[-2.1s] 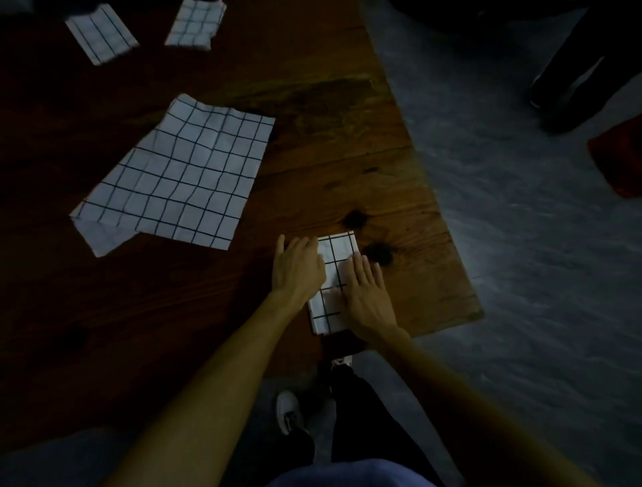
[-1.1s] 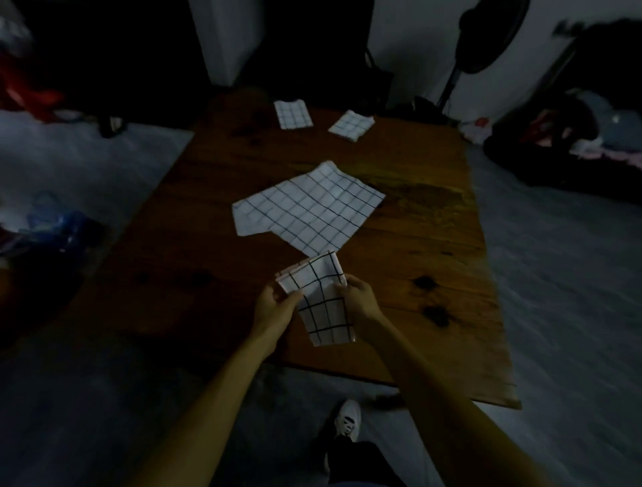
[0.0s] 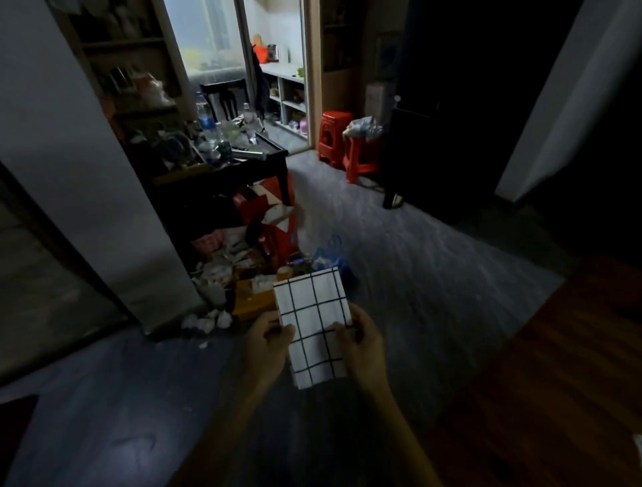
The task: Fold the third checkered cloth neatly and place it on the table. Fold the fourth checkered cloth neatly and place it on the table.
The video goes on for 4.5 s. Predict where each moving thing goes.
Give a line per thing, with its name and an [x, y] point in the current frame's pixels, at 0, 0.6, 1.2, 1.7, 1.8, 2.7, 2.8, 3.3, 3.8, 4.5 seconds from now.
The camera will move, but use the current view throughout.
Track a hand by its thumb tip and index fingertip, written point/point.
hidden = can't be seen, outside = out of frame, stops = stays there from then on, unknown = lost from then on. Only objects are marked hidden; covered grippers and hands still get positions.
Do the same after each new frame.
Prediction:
white checkered cloth: [314, 327] [341, 212] [404, 173] [502, 160] [518, 163] outside outside outside stops
left hand: [291, 326]/[292, 319] [325, 198]/[326, 194] [392, 158]/[395, 152] [499, 141]/[502, 136] [516, 144]/[519, 139] outside outside outside outside [545, 80]/[567, 73]
right hand: [334, 323]/[340, 302] [353, 206]/[355, 196] [414, 167]/[423, 161] [514, 156]/[526, 151] [529, 160]/[542, 155] outside outside outside outside [519, 59]/[510, 50]

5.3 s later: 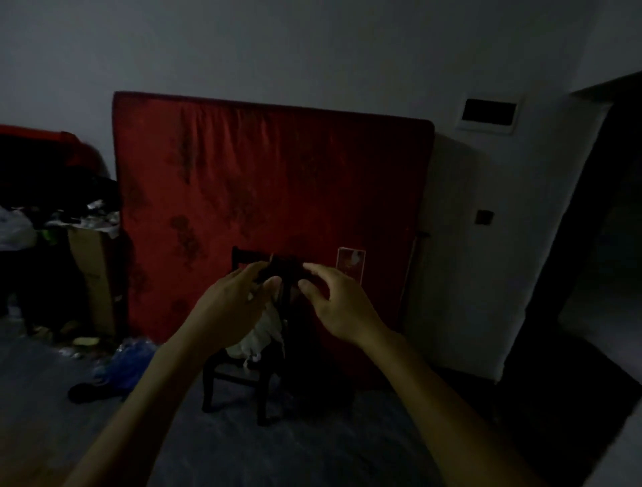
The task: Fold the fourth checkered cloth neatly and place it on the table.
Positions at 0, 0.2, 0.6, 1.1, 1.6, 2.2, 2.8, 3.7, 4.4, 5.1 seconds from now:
left hand: [278, 279]/[267, 261] [274, 269]/[261, 264] [260, 237]/[242, 233] [158, 256]/[139, 255] [29, 305]/[5, 317] outside outside outside outside outside
right hand: [301, 277]/[305, 258] [296, 265]/[296, 252] [277, 235]/[272, 229] [172, 252]/[164, 249] [37, 293]/[19, 294] outside outside outside outside outside

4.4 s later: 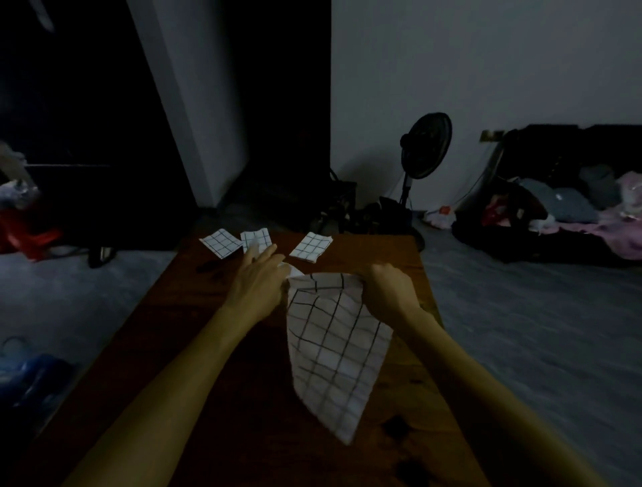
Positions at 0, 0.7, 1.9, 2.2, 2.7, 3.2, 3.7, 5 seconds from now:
white checkered cloth: [333, 346] [211, 416] [273, 458] [291, 428] stops
left hand: [286, 280]/[290, 273] [190, 358]/[202, 337] [217, 439]/[228, 433] [240, 389]/[255, 377] [276, 419]/[273, 397] [277, 432]/[265, 410] [282, 436]/[273, 409] [260, 436]/[248, 409]
right hand: [367, 278]/[356, 275] [317, 367]/[310, 347] [355, 445]/[345, 418] [354, 398]/[343, 381] [340, 391]/[339, 368] [299, 454]/[311, 419] [297, 440]/[308, 413] [317, 436]/[325, 413]

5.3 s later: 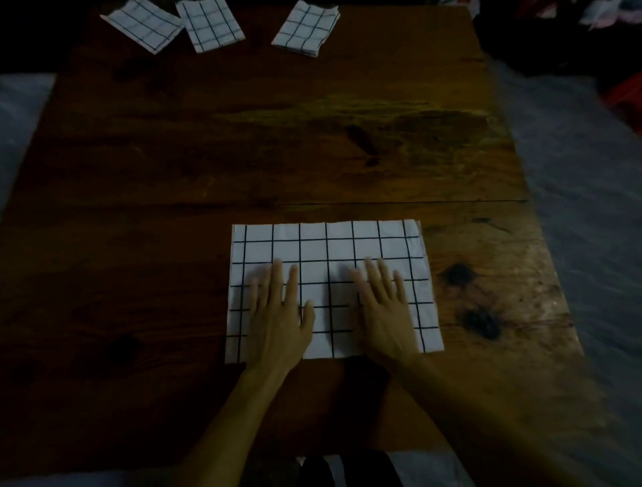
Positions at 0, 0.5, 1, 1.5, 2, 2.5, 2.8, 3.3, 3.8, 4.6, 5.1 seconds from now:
white checkered cloth: [330, 288] [330, 288] [330, 288] [330, 288] [330, 288] [330, 288] [328, 286] [324, 285] [339, 309] [379, 262] [412, 186]
left hand: [310, 298]/[291, 263] [284, 305]/[258, 274] [278, 308]/[256, 274] [322, 308]/[310, 271] [296, 333]/[284, 296] [306, 363]/[315, 353] [317, 351]/[318, 339] [318, 343]/[322, 313] [312, 283]/[312, 211] [326, 216]/[329, 193] [300, 266]/[305, 241]
right hand: [348, 299]/[354, 265] [392, 305]/[397, 273] [387, 306]/[388, 276] [312, 321]/[322, 277] [387, 333]/[385, 297] [350, 363]/[347, 342] [340, 352]/[345, 335] [345, 324]/[343, 304] [387, 264]/[346, 245] [536, 115]/[497, 126] outside

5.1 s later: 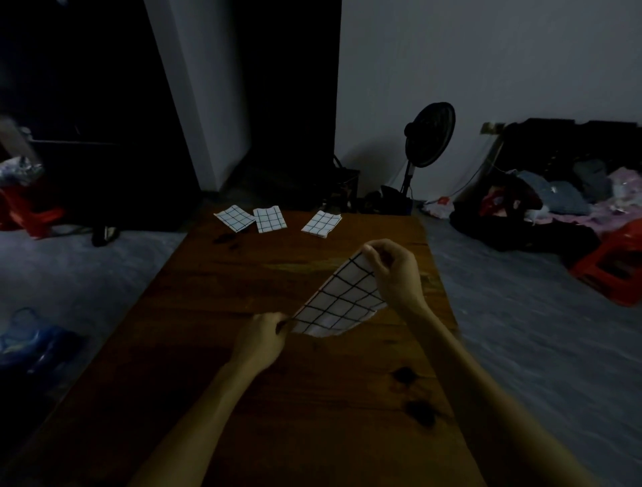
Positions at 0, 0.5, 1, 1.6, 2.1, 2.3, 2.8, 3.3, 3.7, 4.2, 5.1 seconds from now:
white checkered cloth: [344, 298] [326, 323] [321, 303] [336, 304] [340, 308] [341, 310] [338, 319] [329, 324] [351, 306] [393, 294] [387, 271]
left hand: [290, 323]/[294, 315] [323, 276]/[325, 288] [306, 267]/[307, 275] [303, 271]/[308, 268] [307, 272]/[315, 272] [308, 273]/[318, 280] [319, 273]/[327, 284] [319, 286]/[326, 293] [312, 290]/[312, 287] [303, 288]/[302, 279] [296, 323]/[299, 313]
right hand: [366, 249]/[361, 248] [352, 280]/[350, 278] [363, 278]/[363, 274] [374, 276]/[381, 251] [382, 278]/[389, 253] [387, 278]/[394, 254] [357, 274]/[349, 270] [342, 263]/[336, 260] [382, 240]/[376, 237] [419, 244]/[416, 237] [422, 215]/[418, 206]

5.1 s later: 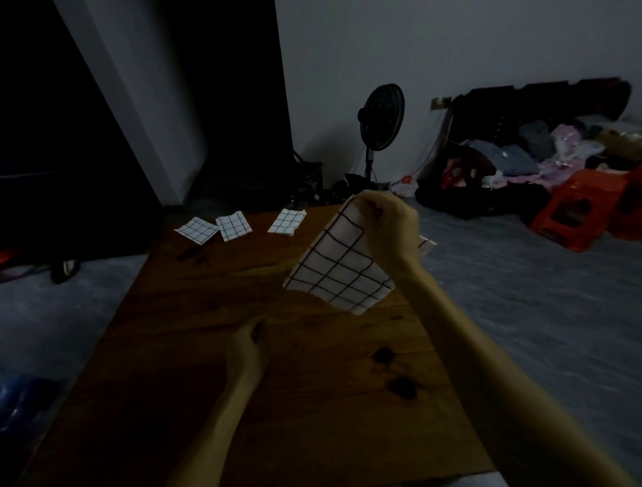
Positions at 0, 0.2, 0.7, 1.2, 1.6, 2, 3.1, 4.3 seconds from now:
white checkered cloth: [344, 260] [342, 274] [328, 281] [326, 295] [333, 301] [333, 301] [328, 290] [324, 294]
left hand: [264, 327]/[267, 317] [286, 297]/[281, 273] [296, 272]/[303, 263] [309, 264]/[319, 252] [322, 261]/[323, 262] [309, 249]/[314, 255] [305, 269]/[302, 265] [299, 273]/[303, 282]
right hand: [362, 201]/[358, 194] [346, 226]/[340, 218] [341, 237]/[336, 230] [332, 262]/[324, 248] [330, 269]/[328, 270] [341, 268]/[337, 269] [348, 268]/[340, 264] [353, 254]/[338, 258]

